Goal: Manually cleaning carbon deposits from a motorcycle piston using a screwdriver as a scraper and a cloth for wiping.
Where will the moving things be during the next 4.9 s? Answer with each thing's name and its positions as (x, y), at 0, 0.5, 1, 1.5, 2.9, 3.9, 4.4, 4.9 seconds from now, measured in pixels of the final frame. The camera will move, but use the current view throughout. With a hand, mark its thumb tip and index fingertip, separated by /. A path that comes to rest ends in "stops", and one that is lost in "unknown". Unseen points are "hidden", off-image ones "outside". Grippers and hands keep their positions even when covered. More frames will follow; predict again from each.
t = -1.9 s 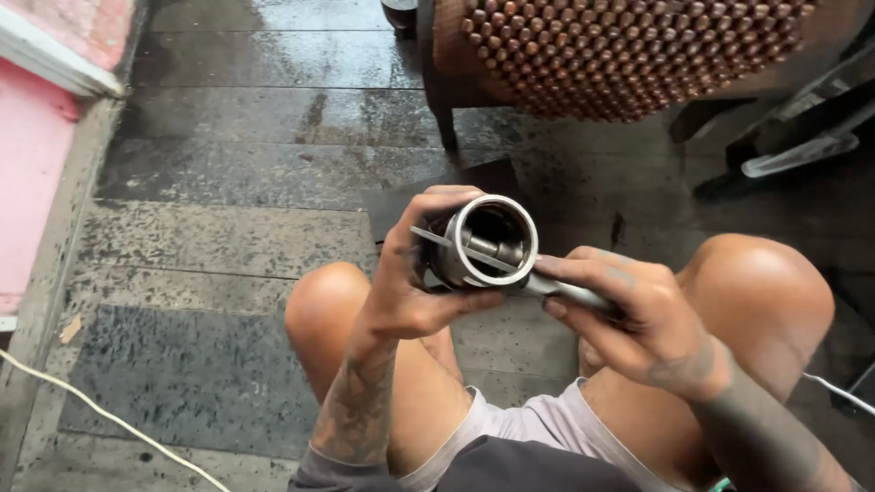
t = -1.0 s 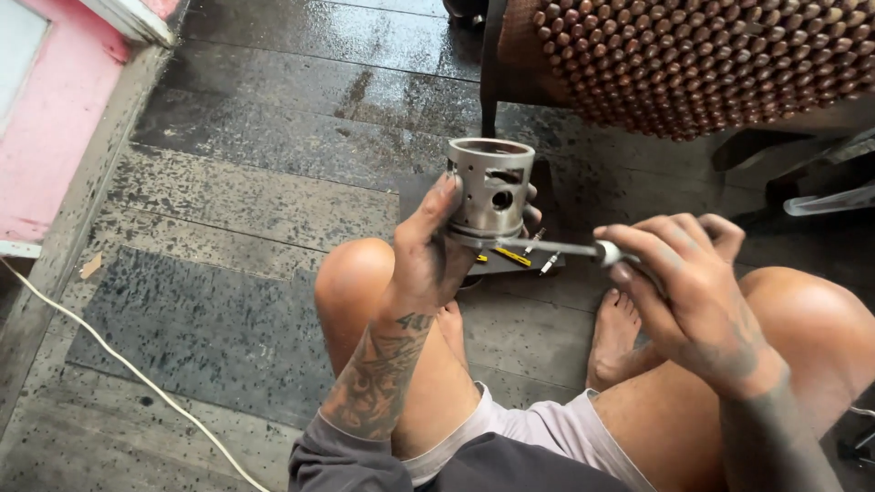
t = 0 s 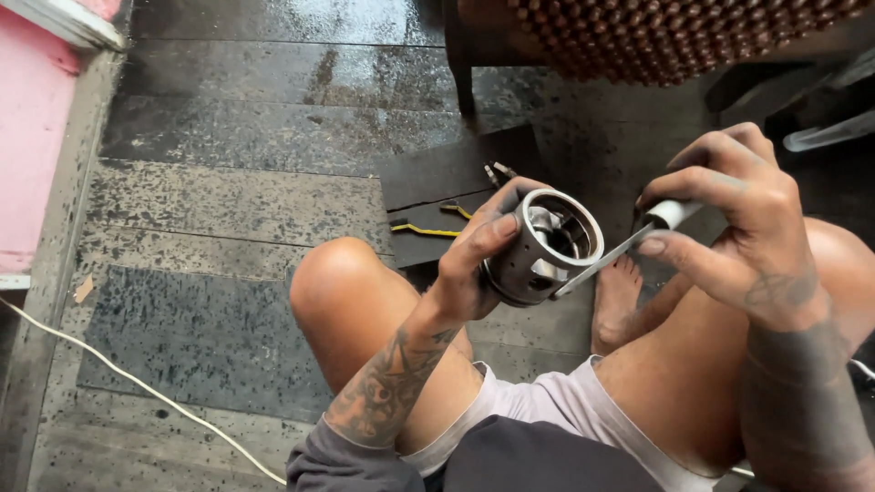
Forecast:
silver metal piston: (543, 247) (540, 234) (536, 235) (546, 237) (555, 244) (558, 240) (566, 243) (557, 240)
flat metal file with handle: (649, 225) (632, 219) (618, 226) (654, 194) (662, 199) (639, 226) (689, 183) (651, 218)
left hand: (506, 224)/(553, 205) (510, 202)/(537, 204) (507, 203)/(530, 205) (521, 213)/(534, 212) (541, 242)/(559, 210) (563, 269)/(563, 204) (583, 282)/(569, 207) (578, 280)/(562, 204)
right hand: (638, 252)/(644, 206) (614, 247)/(637, 190) (602, 251)/(627, 196) (631, 226)/(664, 164) (639, 222)/(678, 169) (616, 249)/(647, 196) (662, 202)/(704, 159) (629, 244)/(663, 192)

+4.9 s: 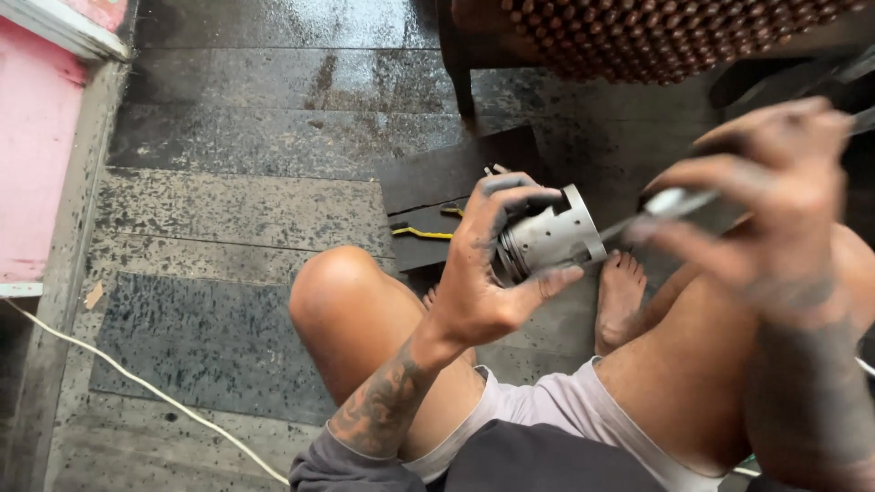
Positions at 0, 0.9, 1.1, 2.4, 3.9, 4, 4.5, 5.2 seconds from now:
silver metal piston: (550, 236) (552, 237) (551, 238) (569, 233) (576, 251) stops
flat metal file with handle: (648, 212) (682, 189) (627, 238) (697, 191) (660, 226) (667, 216) (651, 232) (671, 203)
left hand: (572, 277)/(554, 200) (572, 281)/(556, 200) (572, 282)/(559, 200) (575, 277)/(559, 221) (576, 289)/(575, 270) (573, 289)/(575, 274) (563, 287)/(563, 280) (560, 277)/(561, 289)
right hand: (626, 239)/(661, 185) (645, 224)/(682, 178) (616, 257)/(640, 206) (677, 213)/(719, 169) (639, 253)/(663, 203) (650, 239)/(672, 191) (639, 260)/(655, 215) (661, 225)/(674, 186)

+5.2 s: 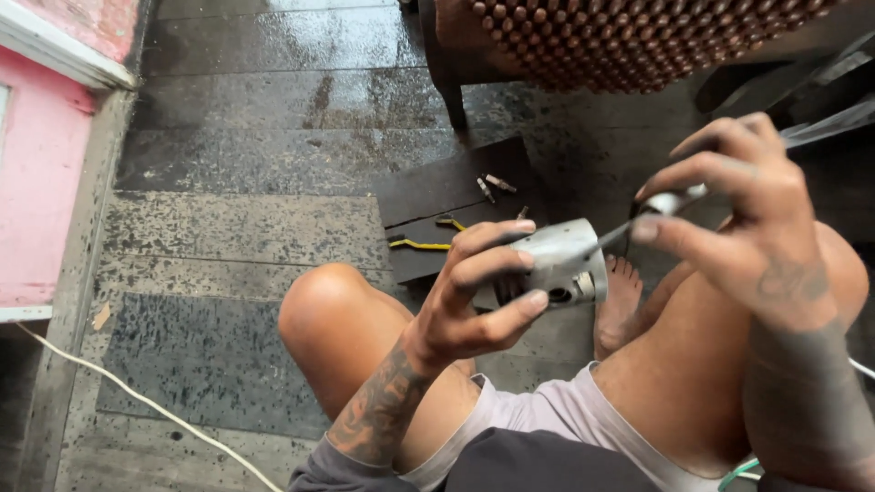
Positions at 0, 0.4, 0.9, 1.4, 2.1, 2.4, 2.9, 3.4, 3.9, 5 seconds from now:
silver metal piston: (554, 267) (551, 268) (536, 257) (523, 247) (520, 237) (516, 234) (521, 230) (536, 239) (527, 236) (535, 259)
flat metal file with handle: (645, 213) (634, 251) (613, 261) (640, 229) (604, 244) (603, 238) (592, 250) (611, 245) (638, 221) (613, 248)
left hand: (542, 288)/(538, 299) (543, 293)/(537, 302) (542, 302)/(520, 269) (543, 294)/(498, 239) (544, 278)/(512, 207) (535, 273)/(506, 205) (518, 262)/(505, 199) (518, 254)/(524, 215) (498, 238)/(507, 209) (494, 220)/(549, 245)
right hand: (637, 235)/(647, 197) (632, 282)/(637, 235) (604, 287)/(621, 230) (622, 248)/(656, 201) (589, 258)/(618, 214) (585, 257)/(615, 213) (576, 270)/(602, 220) (596, 265)/(624, 219) (621, 234)/(661, 185) (600, 266)/(625, 214)

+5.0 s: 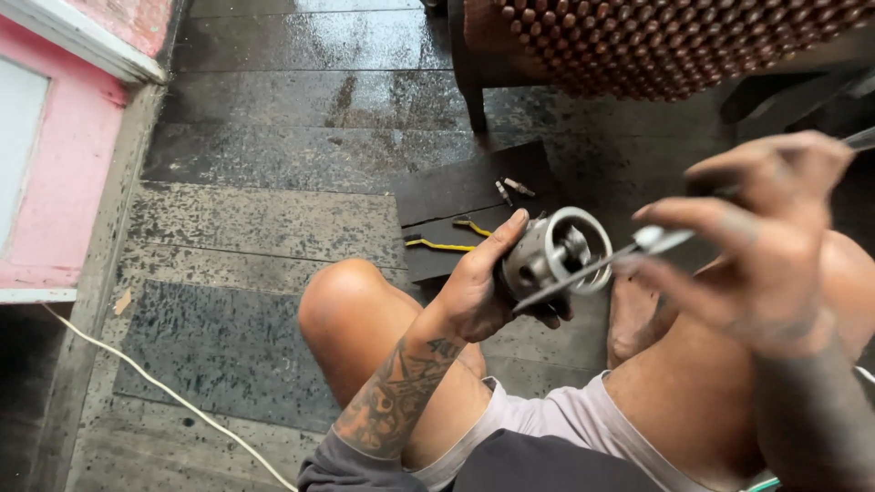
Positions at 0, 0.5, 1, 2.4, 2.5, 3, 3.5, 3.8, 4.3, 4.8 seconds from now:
silver metal piston: (554, 257) (553, 238) (543, 236) (549, 242) (552, 247) (546, 242) (544, 240) (548, 244) (552, 248) (552, 250)
flat metal file with handle: (634, 247) (653, 219) (655, 220) (650, 208) (626, 229) (657, 220) (667, 222) (680, 215) (667, 218) (647, 241)
left hand: (514, 216)/(568, 244) (514, 222)/(555, 214) (503, 204)/(542, 219) (509, 231)/(532, 230) (512, 235)/(538, 232) (505, 230)/(528, 233) (498, 227)/(521, 233) (504, 228)/(533, 227) (511, 229)/(534, 238) (513, 235)/(536, 238)
right hand: (620, 265)/(648, 214) (633, 237)/(664, 190) (638, 226)/(679, 187) (630, 220)/(668, 180) (607, 245)/(642, 203) (642, 226)/(683, 187) (656, 227)/(697, 185) (660, 226)/(700, 183) (663, 221)/(700, 184) (654, 248)/(674, 209)

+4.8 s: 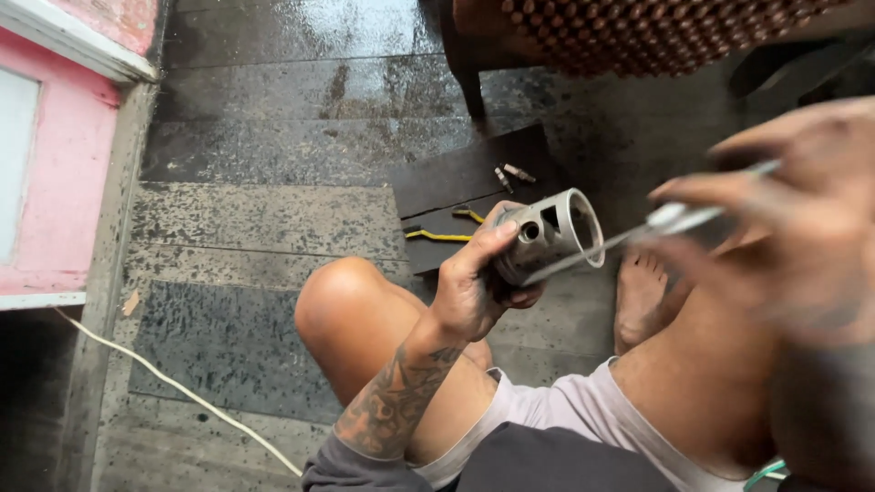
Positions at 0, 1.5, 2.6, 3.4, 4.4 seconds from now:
silver metal piston: (548, 239) (540, 225) (538, 243) (506, 268) (490, 261)
flat metal file with handle: (648, 225) (729, 189) (604, 250) (573, 277) (568, 263)
left hand: (506, 225)/(531, 227) (482, 205)/(552, 223) (506, 280)/(529, 190) (507, 305)/(520, 205) (488, 293)/(503, 200)
right hand: (656, 232)/(677, 190) (716, 205)/(755, 151) (594, 288)/(612, 205) (583, 330)/(571, 252) (603, 323)/(572, 246)

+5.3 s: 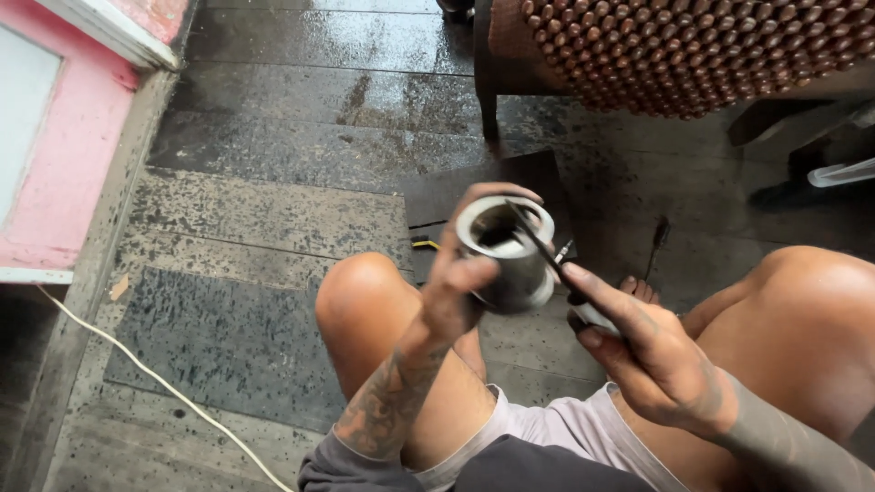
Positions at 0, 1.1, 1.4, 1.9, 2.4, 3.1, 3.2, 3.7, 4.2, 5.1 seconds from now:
silver metal piston: (506, 250) (522, 240) (521, 244) (479, 250) (521, 282) (519, 265) (484, 244) (528, 272) (486, 228) (488, 255)
flat metal file with handle: (567, 283) (564, 278) (560, 279) (558, 272) (578, 269) (568, 276) (556, 271) (581, 273) (562, 276) (580, 266)
left hand: (492, 272)/(528, 195) (539, 275)/(523, 197) (540, 285)/(524, 197) (476, 283)/(491, 188) (505, 319)/(548, 218) (495, 287)/(523, 204) (454, 259)/(496, 174) (534, 314)/(537, 221) (470, 248)/(482, 175) (442, 245)/(521, 197)
right hand: (590, 336)/(568, 275) (589, 337)/(568, 274) (590, 340)/(567, 284) (591, 334)/(570, 276) (603, 331)/(584, 262) (595, 337)/(575, 271) (596, 339)/(567, 274) (610, 339)/(590, 269) (603, 341)/(568, 278) (615, 332)/(581, 261)

